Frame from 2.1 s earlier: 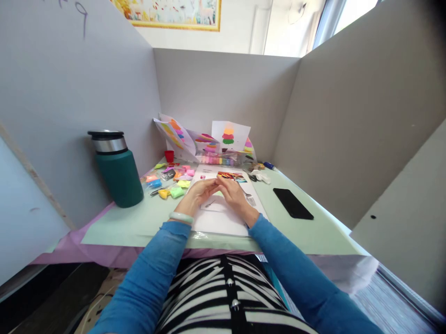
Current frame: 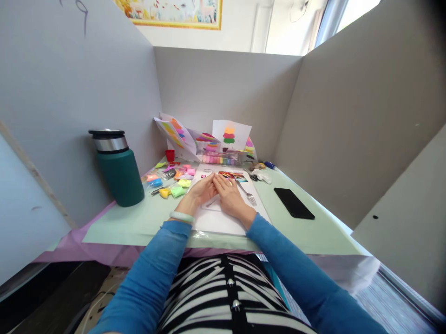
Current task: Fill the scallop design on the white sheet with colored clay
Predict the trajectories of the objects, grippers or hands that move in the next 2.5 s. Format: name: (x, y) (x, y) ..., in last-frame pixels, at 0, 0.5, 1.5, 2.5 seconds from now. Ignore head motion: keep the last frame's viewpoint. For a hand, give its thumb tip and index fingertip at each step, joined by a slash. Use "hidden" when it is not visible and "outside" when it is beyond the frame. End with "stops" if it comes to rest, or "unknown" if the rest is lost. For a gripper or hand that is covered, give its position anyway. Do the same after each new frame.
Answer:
thin metal sculpting tool: (244, 189) (240, 184) (250, 170) (242, 174)
left hand: (216, 174)/(220, 176) (216, 178)/(214, 177) (219, 193)/(219, 190) (217, 196)/(220, 192)
right hand: (222, 195)/(212, 180) (246, 183)/(239, 177) (249, 174)/(247, 177) (236, 182)/(239, 191)

